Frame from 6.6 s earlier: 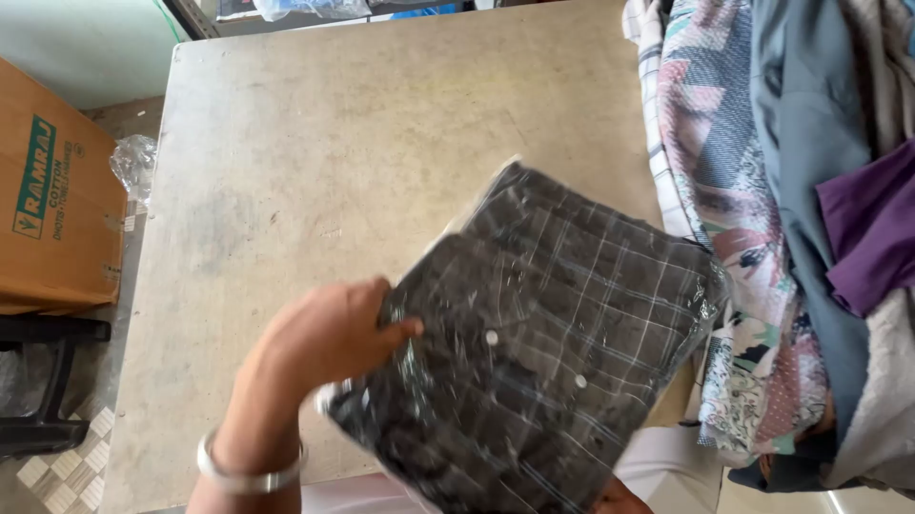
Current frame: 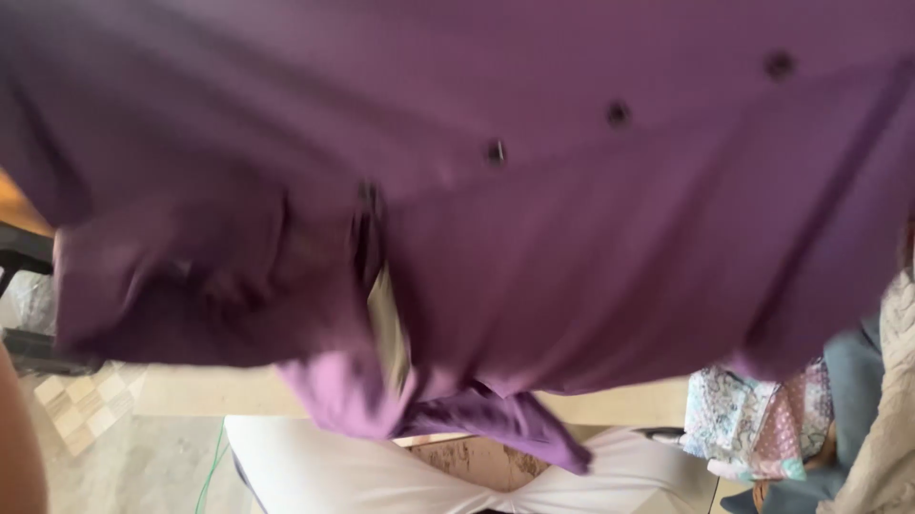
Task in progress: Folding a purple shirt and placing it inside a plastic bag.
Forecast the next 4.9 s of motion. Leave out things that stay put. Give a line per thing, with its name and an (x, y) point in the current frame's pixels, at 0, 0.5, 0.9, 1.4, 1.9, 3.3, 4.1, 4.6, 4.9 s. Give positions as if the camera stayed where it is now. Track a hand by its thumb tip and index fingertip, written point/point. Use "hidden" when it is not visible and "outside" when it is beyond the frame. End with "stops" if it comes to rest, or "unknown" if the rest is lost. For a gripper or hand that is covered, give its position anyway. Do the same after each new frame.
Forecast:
purple shirt: hidden hidden (517, 311) (496, 310) (473, 223) (488, 317) (470, 326) (466, 330) (470, 235)

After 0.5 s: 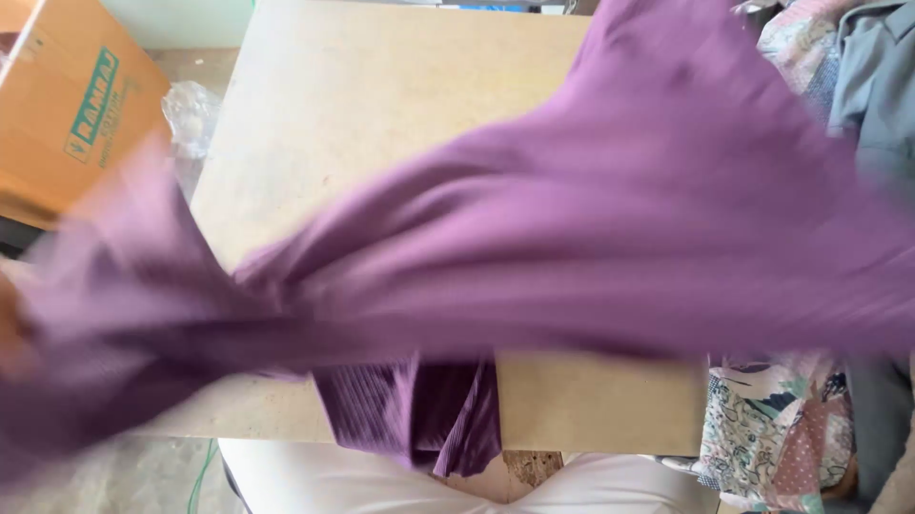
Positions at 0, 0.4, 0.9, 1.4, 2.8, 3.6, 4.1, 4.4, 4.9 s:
purple shirt: hidden (513, 319) (493, 318) (476, 231) (484, 325) (466, 333) (461, 338) (464, 249) (452, 251)

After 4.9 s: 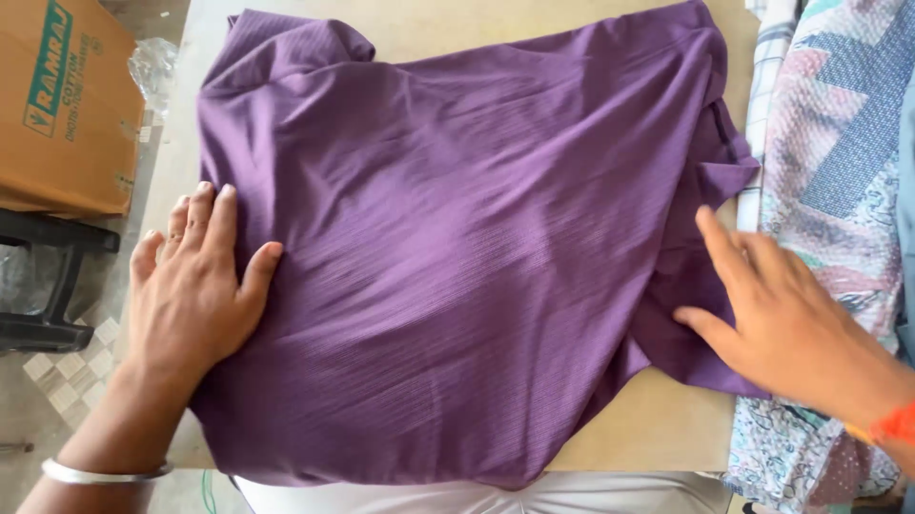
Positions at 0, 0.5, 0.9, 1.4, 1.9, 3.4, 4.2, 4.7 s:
purple shirt: (457, 257) (447, 306) (488, 295) (490, 268) (476, 270) (482, 211) (457, 252) (460, 247)
left hand: (271, 235)/(209, 176) (202, 273)/(144, 208) (297, 94)/(270, 25) outside (317, 99)/(283, 63) (230, 395)/(198, 397) (319, 454)/(296, 414) (425, 397)/(416, 389)
right hand: (683, 307)/(717, 202) (816, 450)/(762, 374) (706, 128)/(714, 68) (769, 94)/(782, 72) (651, 166)/(699, 84) (749, 388)/(769, 336) (818, 474)/(798, 446) (772, 460)/(763, 438)

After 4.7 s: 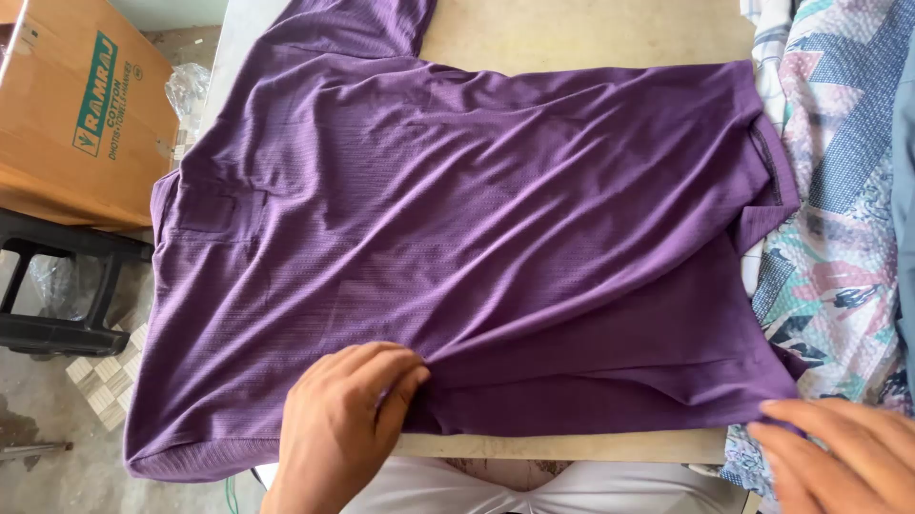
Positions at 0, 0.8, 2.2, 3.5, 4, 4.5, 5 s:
purple shirt: (465, 250) (464, 251) (492, 271) (489, 229) (497, 221) (489, 206) (502, 221)
left hand: (428, 380)/(420, 374) (499, 426)/(494, 423) (268, 171)/(259, 134) (282, 45)/(266, 42) (392, 219)/(352, 165) (382, 216)/(341, 166) (376, 221)/(319, 167)
right hand: (767, 451)/(758, 428) (758, 432)/(751, 408) (818, 143)/(808, 132) (670, 88)/(690, 45) (673, 90)/(703, 27) (677, 235)/(688, 168) (701, 408)/(710, 338)

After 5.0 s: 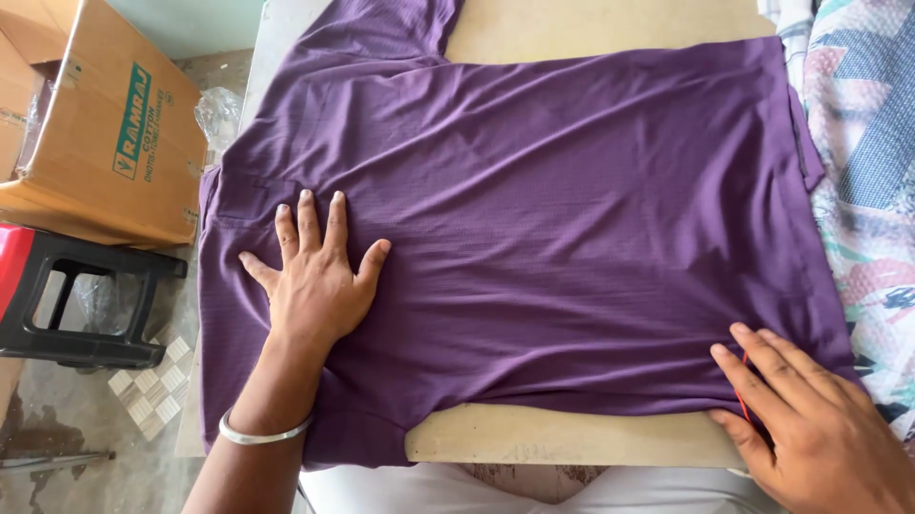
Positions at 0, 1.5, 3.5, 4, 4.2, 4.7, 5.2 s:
purple shirt: (508, 236) (516, 242) (500, 251) (492, 250) (494, 256) (501, 257) (504, 248)
left hand: (386, 242)/(331, 192) (253, 477)/(181, 474) outside outside/(242, 438) outside/(213, 430) (268, 487)/(264, 455) (270, 432)/(251, 431)
right hand: (713, 415)/(719, 345) (759, 438)/(763, 427) (496, 506)/(493, 495) outside/(365, 455) outside/(343, 438) outside/(337, 439) (322, 491)/(352, 381)

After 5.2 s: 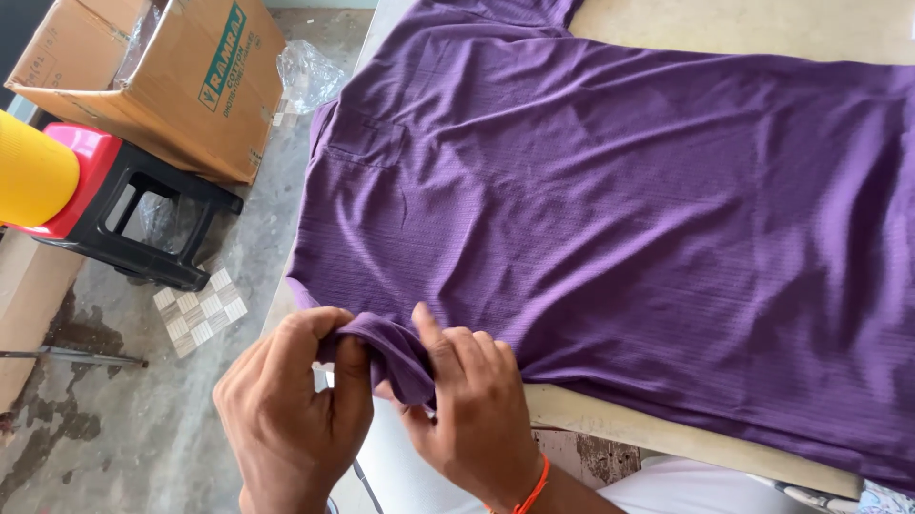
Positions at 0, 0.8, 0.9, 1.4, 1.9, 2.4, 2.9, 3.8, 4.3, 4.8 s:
purple shirt: (586, 221) (579, 235) (585, 240) (592, 236) (581, 222) (581, 223) (583, 226) (576, 231) (579, 231) (567, 222)
left hand: (357, 328)/(342, 321) (314, 286)/(322, 285) (328, 266)/(341, 265) (431, 202)/(436, 176) (455, 186)/(468, 180) (450, 240)/(494, 209) (473, 167)/(480, 145) (490, 189)/(484, 137) (554, 137)/(542, 87) (515, 102)/(530, 93)
right hand: (377, 401)/(430, 305) (488, 382)/(478, 337) (506, 344)/(497, 318) (533, 228)/(544, 232) (538, 228)/(544, 218) (535, 231)/(538, 222) (535, 230)/(540, 221) (491, 282)/(507, 206) (494, 280)/(506, 204) (553, 221)/(556, 189)

